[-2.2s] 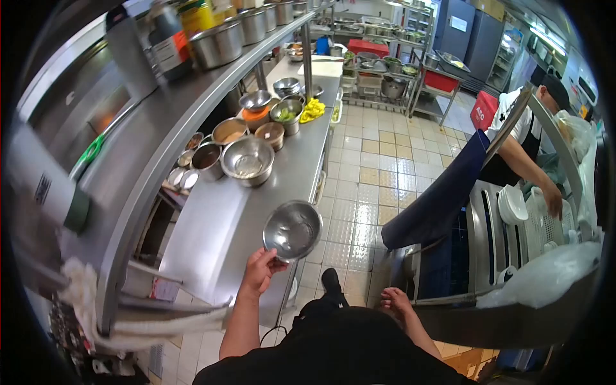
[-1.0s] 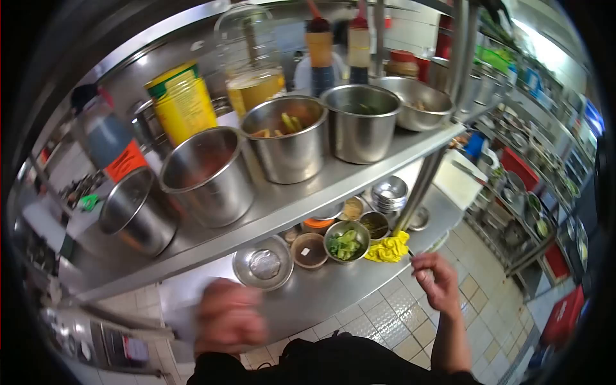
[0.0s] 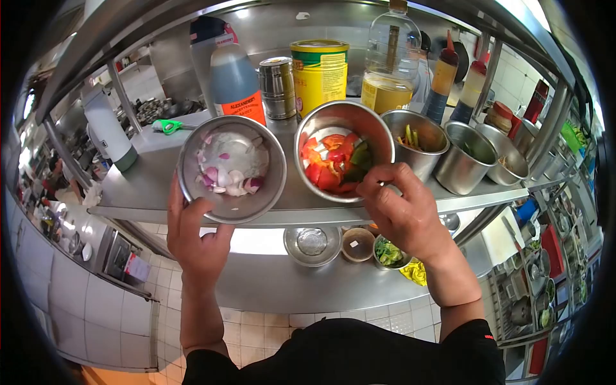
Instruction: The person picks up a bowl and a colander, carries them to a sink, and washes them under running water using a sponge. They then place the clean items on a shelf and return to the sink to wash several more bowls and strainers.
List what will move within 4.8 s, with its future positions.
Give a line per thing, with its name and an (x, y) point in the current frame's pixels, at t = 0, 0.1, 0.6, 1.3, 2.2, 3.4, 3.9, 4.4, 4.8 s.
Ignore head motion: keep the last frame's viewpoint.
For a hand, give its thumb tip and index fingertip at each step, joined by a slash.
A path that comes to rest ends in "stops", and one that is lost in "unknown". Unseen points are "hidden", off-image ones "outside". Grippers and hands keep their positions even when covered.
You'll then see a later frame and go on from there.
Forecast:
steel pot of chopped red onion: (232, 169) (233, 166) (233, 162) (215, 173) (260, 174) hidden hidden hidden hidden
white towel: (93, 195) (93, 195) hidden hidden hidden (112, 215) (103, 214) (115, 214) (129, 211)
left hand: (225, 206)/(208, 199) (225, 203)/(208, 195) (227, 208)/(201, 185) (182, 211)/(164, 191) (237, 188)/(200, 145) (125, 227)/(129, 223) (114, 255)/(116, 252) (118, 304)/(117, 302) (129, 289)/(128, 286)
right hand: (374, 202)/(365, 189) (371, 194)/(363, 180) (367, 203)/(367, 175) (451, 261)/(475, 235) (478, 173)/(487, 148) (186, 295)/(184, 289) (114, 259)/(115, 233) (117, 223)/(120, 215) (123, 203)/(132, 197)

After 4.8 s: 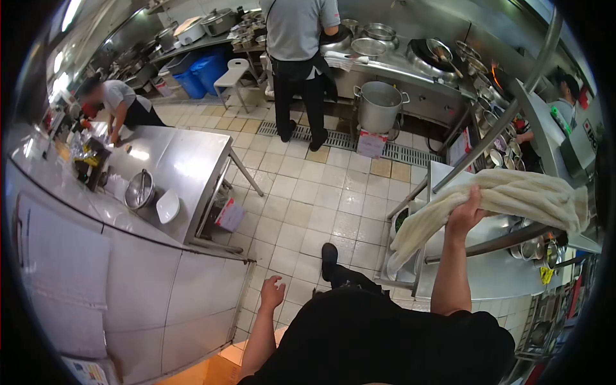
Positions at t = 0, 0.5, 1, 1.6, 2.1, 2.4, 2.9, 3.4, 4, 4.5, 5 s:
white towel: (486, 200) (486, 162) (488, 195) (450, 216) (471, 223) (495, 222) (495, 222) hidden hidden hidden hidden
steel mixing bowl: hidden hidden hidden (183, 142) (237, 182) (356, 270) (500, 306) (523, 356) outside hidden hidden
left hand: (284, 283)/(279, 276) (260, 235)/(256, 227) (195, 153)/(203, 161) (182, 146)/(187, 152) (232, 202)/(232, 198) (332, 269)/(338, 265) (491, 295)/(492, 285) (543, 322)/(540, 322) (534, 311)/(533, 309) unknown
right hand: (477, 182)/(489, 176) (500, 138)/(510, 146) (496, 174)/(499, 184) (469, 203)/(477, 200) (449, 233)/(452, 226) (420, 293)/(429, 285) (507, 322)/(503, 320) (516, 370)/(516, 368) outside unknown

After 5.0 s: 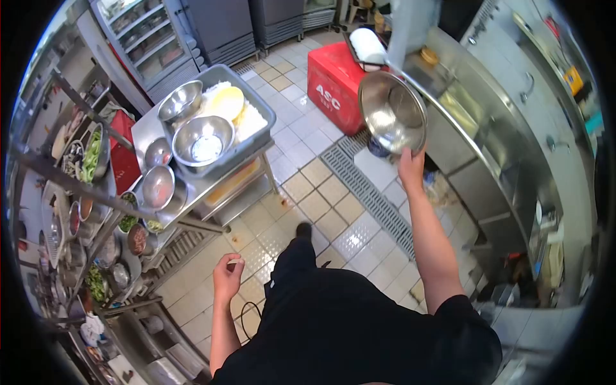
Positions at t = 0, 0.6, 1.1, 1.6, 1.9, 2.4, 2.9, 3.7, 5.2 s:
steel mixing bowl: (393, 113) (310, 35) (284, 17) (226, 34) (204, 44) (141, 82) (112, 120) (71, 161) hidden
perforated steel colander: hidden hidden hidden hidden hidden hidden (40, 185) (56, 252) (56, 262)
left hand: (241, 260)/(238, 256) (278, 39)/(274, 37) (232, 41)/(227, 43) (180, 37)/(175, 40) (167, 55)/(162, 60) (114, 92)/(111, 98) (75, 142)/(74, 149) (71, 253)/(74, 259) (69, 269)/(72, 272)
right hand: (408, 144)/(419, 128) (400, 129)/(406, 117) (295, 18)/(294, 11) (260, 36)/(264, 35) (203, 39)/(206, 40) (142, 72)/(144, 73) (110, 110)/(114, 110) (67, 154)/(69, 153) (54, 158)/(55, 157)

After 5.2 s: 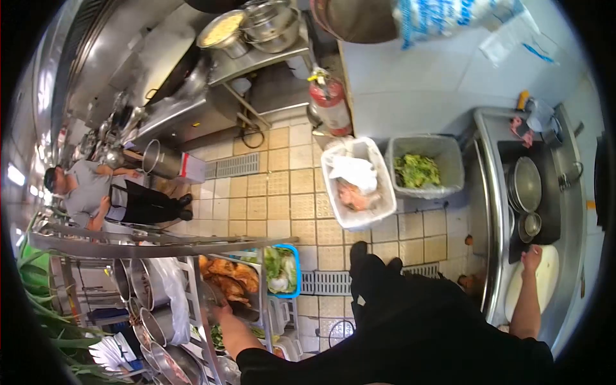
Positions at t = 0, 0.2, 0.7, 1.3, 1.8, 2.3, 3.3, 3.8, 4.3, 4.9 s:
perforated steel colander: (212, 302) (211, 297) (349, 248) (586, 202) (592, 210) (582, 177) (585, 154) (584, 133) (574, 150) (588, 149)
blue and green sponge: hidden hidden hidden (553, 127) (553, 127) (553, 127) (553, 127) (549, 132) (575, 133) (543, 183)
left hand: (221, 297)/(216, 302) (221, 300)/(218, 304) (320, 284)/(317, 287) (560, 165)/(556, 158) (564, 177)/(562, 180) (559, 167)/(555, 172) (554, 169)/(549, 165) (555, 179)/(556, 178) (545, 159)/(545, 160) (558, 156)/(556, 158)
right hand: (531, 242)/(533, 242) (537, 234)/(538, 233) (529, 215)/(530, 209) (546, 233)/(550, 231) (555, 230)/(558, 231) (550, 212)/(546, 217) (565, 184)/(565, 187) (550, 121)/(555, 127) (578, 134)/(579, 134) (545, 182)/(543, 181)

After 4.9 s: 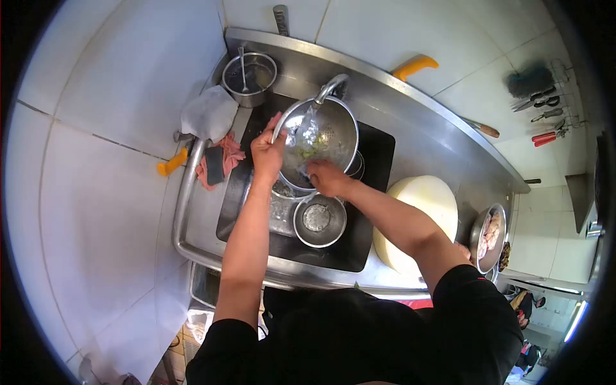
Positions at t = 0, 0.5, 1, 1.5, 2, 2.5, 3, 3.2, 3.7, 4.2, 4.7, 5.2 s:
perforated steel colander: (316, 142) (323, 152) (328, 165) (323, 154) (323, 148) (325, 147) (322, 162) (313, 157) (303, 139) (313, 160) (292, 156) (368, 202)
blue and green sponge: (305, 171) (319, 208) (337, 170) (313, 125) (292, 129) (296, 153) (336, 111) (314, 124) (339, 166) (256, 81) (254, 75) (254, 75)
left hand: (284, 129)/(284, 138) (311, 165)/(314, 164) (301, 146)/(303, 149) (286, 146)/(289, 147) (289, 133)/(290, 140) (291, 132)/(291, 130) (276, 136)/(280, 152) (279, 127)/(280, 153) (253, 142)/(271, 148) (302, 126)/(293, 111) (287, 138)/(282, 126) (256, 36)/(247, 21)
right hand: (305, 175)/(303, 170) (330, 210)/(325, 204) (354, 171)/(349, 157) (301, 129)/(307, 123) (292, 134)/(291, 125) (291, 141)/(288, 143) (333, 129)/(328, 117) (306, 136)/(312, 111) (333, 164)/(344, 146) (257, 97)/(267, 78) (308, 140)/(314, 135) (413, 199)/(400, 196)

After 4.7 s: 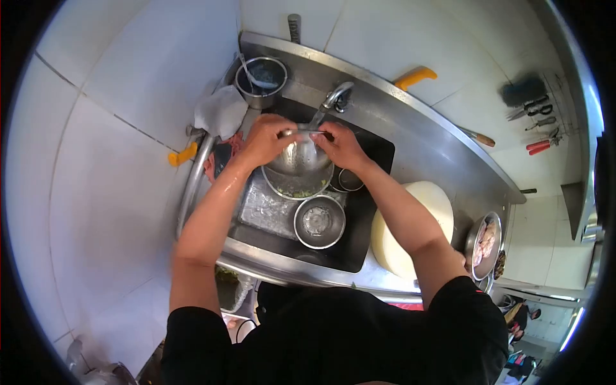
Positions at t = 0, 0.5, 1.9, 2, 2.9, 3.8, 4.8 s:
perforated steel colander: (299, 154) (367, 202) hidden hidden hidden hidden hidden
fine mesh steel strainer: (297, 179) (297, 179) (297, 179) (297, 179) (303, 161) (314, 169) (297, 157)
left hand: (296, 136)/(291, 125) (289, 40)/(281, 27) unknown
right hand: (315, 139)/(320, 136) (410, 200)/(398, 198) unknown

